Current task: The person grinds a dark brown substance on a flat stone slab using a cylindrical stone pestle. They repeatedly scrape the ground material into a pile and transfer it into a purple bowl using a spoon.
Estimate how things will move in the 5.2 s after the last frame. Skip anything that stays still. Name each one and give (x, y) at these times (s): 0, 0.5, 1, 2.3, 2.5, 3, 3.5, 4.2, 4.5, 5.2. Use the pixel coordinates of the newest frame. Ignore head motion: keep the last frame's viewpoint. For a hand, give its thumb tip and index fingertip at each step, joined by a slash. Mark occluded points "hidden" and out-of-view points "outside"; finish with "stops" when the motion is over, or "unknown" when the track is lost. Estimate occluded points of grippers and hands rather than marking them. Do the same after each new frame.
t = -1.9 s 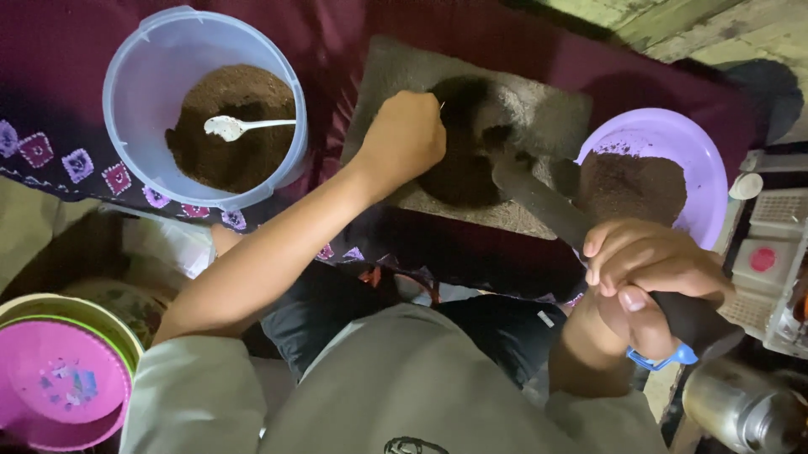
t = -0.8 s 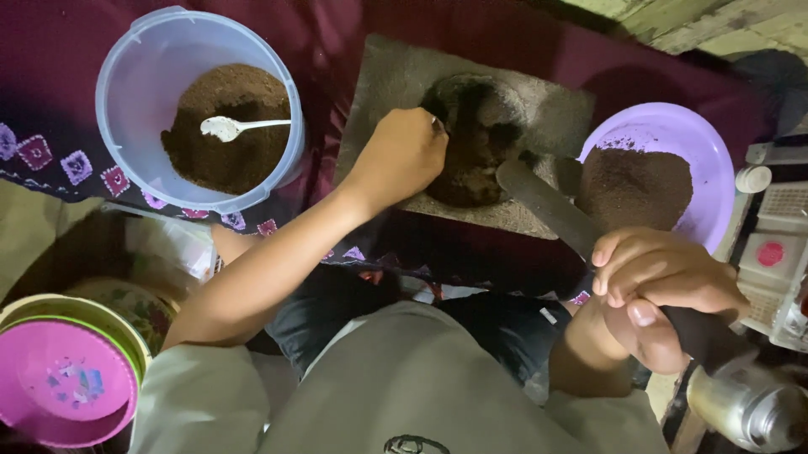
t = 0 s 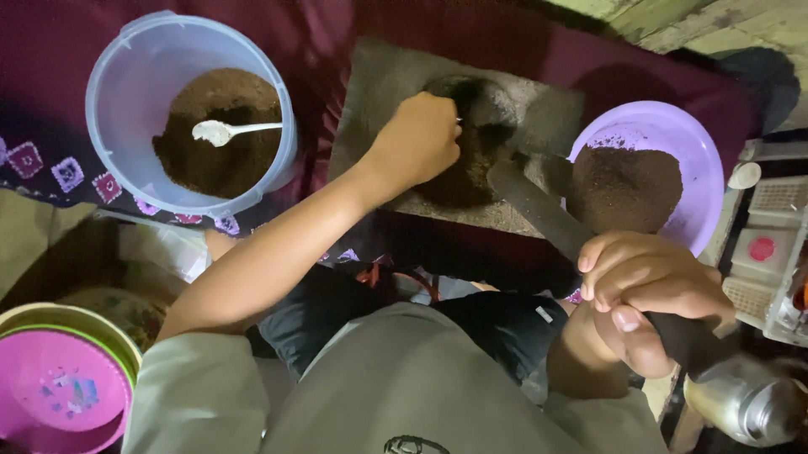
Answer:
dark cylindrical stone pestle: (586, 250) (584, 250) (581, 253) (574, 248) (566, 235) (551, 195) (551, 200) (553, 225) (528, 207) (537, 197)
small metal spoon: (457, 121) (416, 115) (464, 130) (407, 107) (431, 120) (421, 121) (429, 124) (401, 116) (408, 124) (408, 120)
left hand: (448, 135)/(432, 148) (426, 131)/(401, 167) (458, 123)/(459, 130) (413, 119)/(405, 132) (424, 129)/(407, 150) (418, 131)/(409, 147) (420, 135)/(411, 152) (404, 117)/(395, 136) (403, 124)/(409, 127) (397, 121)/(406, 120)
right hand: (622, 310)/(622, 311) (623, 311)/(624, 312) (616, 313)/(619, 315) (620, 307)/(626, 303) (623, 270)/(619, 272) (583, 216)/(587, 223) (556, 215)/(561, 221) (598, 259)/(598, 269) (537, 220)/(543, 226) (556, 208)/(562, 217)

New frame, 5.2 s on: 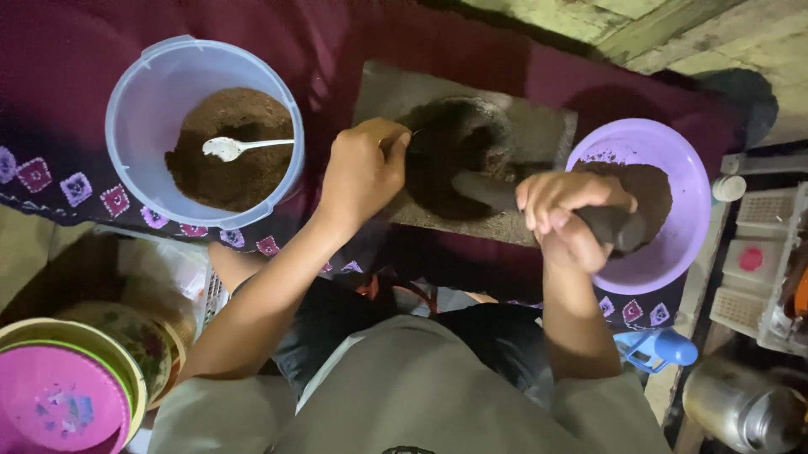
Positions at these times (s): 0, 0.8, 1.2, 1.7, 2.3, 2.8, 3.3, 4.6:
dark cylindrical stone pestle: (537, 206) (542, 216) (581, 197) (544, 218) (561, 203) (559, 207) (613, 249) (596, 256)
small metal spoon: (412, 134) (416, 133) (416, 133) (412, 132) (416, 131) (423, 113) (441, 146) (443, 133)
left hand: (402, 135)/(410, 134) (410, 138)/(414, 134) (405, 139)/(413, 137) (403, 132)/(408, 130) (407, 132)/(414, 134) (422, 127)/(413, 145) (417, 170)/(419, 168) (421, 142)/(439, 141)
right hand: (555, 216)/(561, 224) (576, 245)/(581, 247) (620, 219)/(627, 230) (568, 239)/(571, 252) (568, 217)/(573, 228) (571, 224)/(575, 234) (647, 291)/(651, 296) (627, 298)/(627, 303)

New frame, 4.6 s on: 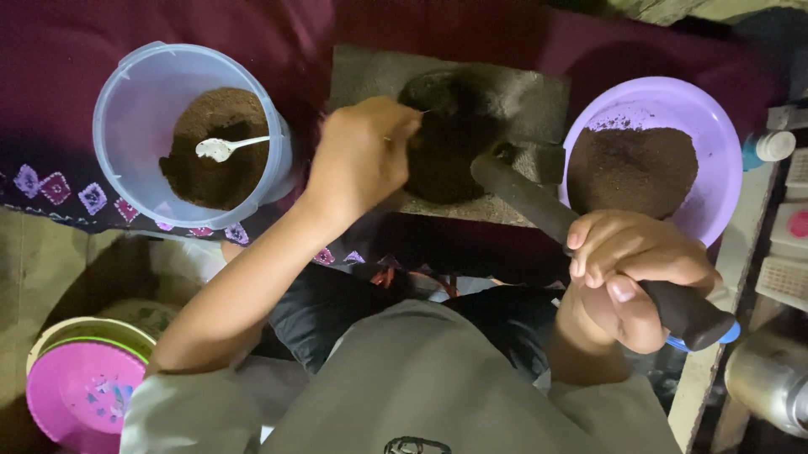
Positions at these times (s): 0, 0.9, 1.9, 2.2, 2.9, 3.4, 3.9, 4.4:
dark cylindrical stone pestle: (581, 236) (569, 239) (565, 238) (565, 239) (564, 240) (559, 239) (553, 238) (566, 220)
small metal spoon: (422, 115) (393, 118) (428, 115) (425, 103) (397, 99) (446, 111) (416, 116) (415, 107)
left hand: (400, 127)/(418, 124) (382, 126)/(395, 131) (399, 116)/(410, 119) (408, 137)/(410, 136) (397, 128)/(390, 144) (416, 139)/(423, 141) (413, 137)/(395, 142) (416, 134)/(396, 142)
right hand: (613, 280)/(616, 285) (602, 282)/(607, 286) (595, 281)/(595, 287) (597, 284)/(597, 287) (596, 282)/(595, 286) (588, 279)/(593, 285) (584, 277)/(587, 282) (638, 239)/(629, 248)

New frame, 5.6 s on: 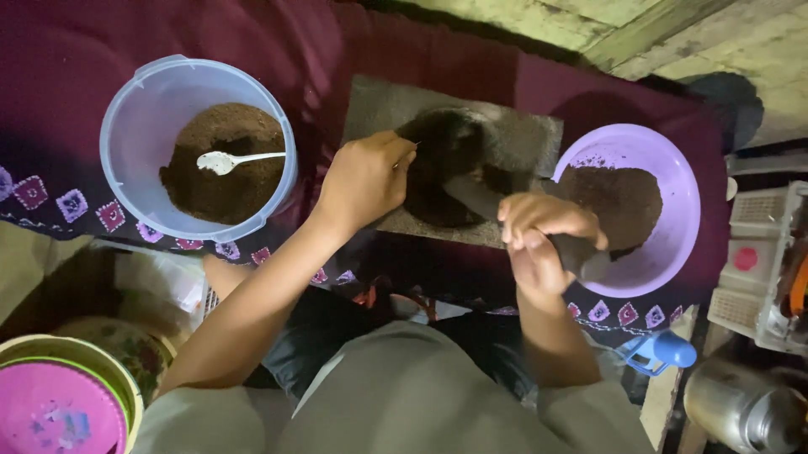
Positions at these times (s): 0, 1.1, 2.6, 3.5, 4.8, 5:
dark cylindrical stone pestle: (520, 224) (529, 221) (584, 278) (581, 282) stops
small metal spoon: (414, 145) (411, 135) (465, 147) (409, 133) (462, 183) (454, 176)
left hand: (405, 156)/(410, 156) (410, 143)/(411, 148) (435, 145)/(463, 149) (416, 142)/(424, 145) (440, 176)/(467, 186) (431, 177)/(452, 187)
right hand: (530, 237)/(535, 243) (544, 237)/(548, 244) (618, 330)/(624, 332) (611, 336)/(617, 334) stops

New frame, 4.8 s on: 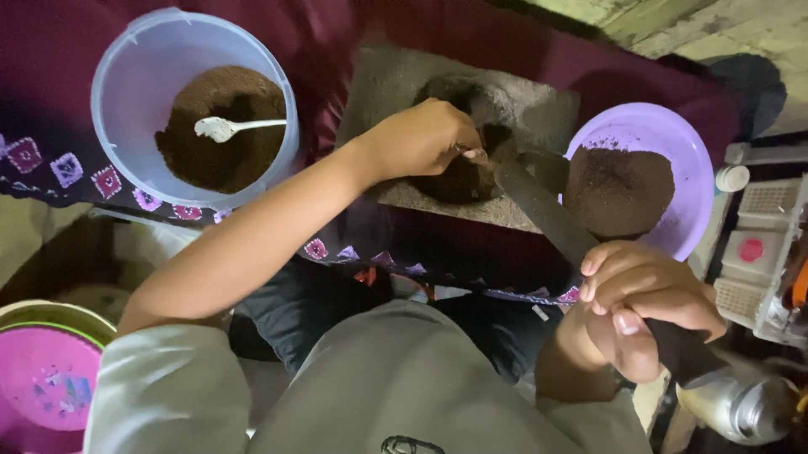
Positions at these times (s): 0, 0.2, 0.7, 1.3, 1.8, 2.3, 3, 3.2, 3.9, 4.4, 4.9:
dark cylindrical stone pestle: (591, 260) (591, 257) (589, 258) (588, 251) (511, 200) (557, 179) (531, 215) (530, 193) (534, 169) (550, 212) (551, 211)
small metal spoon: (472, 155) (464, 148) (466, 137) (440, 104) (432, 104) (426, 120) (417, 118) (414, 116) (425, 118) (450, 122) (452, 97)
left hand: (449, 147)/(477, 159) (440, 149)/(462, 160) (430, 142)/(427, 150) (429, 113)/(440, 126) (424, 115)/(413, 132) (417, 129)/(417, 143) (422, 129)/(430, 133) (415, 126)/(424, 126) (416, 123)/(425, 123) (435, 114)/(439, 127) (443, 113)/(435, 125)
right hand: (620, 313)/(628, 314) (621, 312)/(628, 312) (617, 315)/(623, 314) (617, 307)/(623, 307) (491, 208)/(498, 231) (558, 183)/(562, 195) (536, 227)/(531, 243) (519, 193)/(519, 212) (537, 170)/(542, 178) (563, 234)/(568, 242) (564, 232)/(567, 238)

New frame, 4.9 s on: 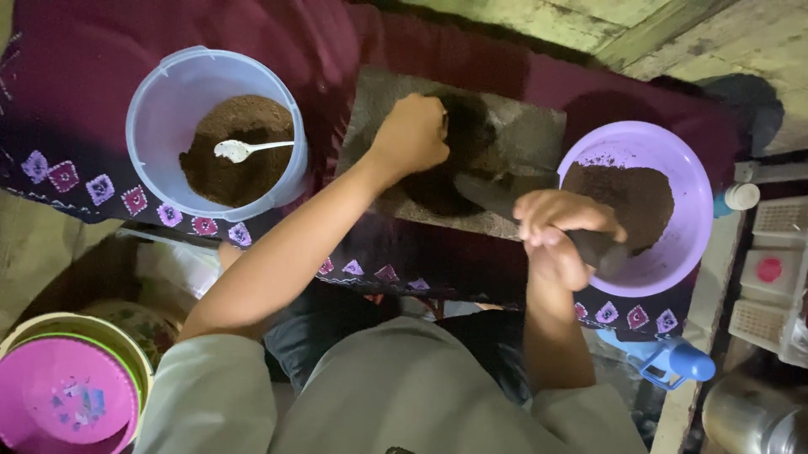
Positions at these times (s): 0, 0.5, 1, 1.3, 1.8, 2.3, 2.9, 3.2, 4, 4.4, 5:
dark cylindrical stone pestle: (533, 218) (583, 232) (561, 237) (556, 236) (551, 238) (506, 208) (515, 183) (528, 221) (550, 213) (525, 211) (555, 254)
small metal spoon: (444, 120) (423, 132) (464, 148) (445, 147) (410, 135) (408, 132) (422, 133) (413, 142) (410, 141) (432, 127) (440, 130)
left hand: (438, 135)/(430, 145) (415, 155)/(416, 165) (437, 148)/(446, 156) (419, 161)/(417, 159) (411, 144)/(420, 151) (413, 137)/(409, 145) (412, 136)/(417, 141) (416, 149)/(408, 162) (407, 148)/(416, 158) (409, 141)/(429, 136) (418, 153)/(417, 144)
right hand: (544, 237)/(549, 243) (606, 268)/(609, 273) (593, 269)/(589, 275) (580, 269)/(579, 279) (592, 273)/(591, 280) (501, 216)/(511, 225) (526, 184)/(532, 195) (545, 252)/(554, 262) (569, 228)/(570, 246) (542, 219)/(542, 227) (592, 291)/(591, 295)

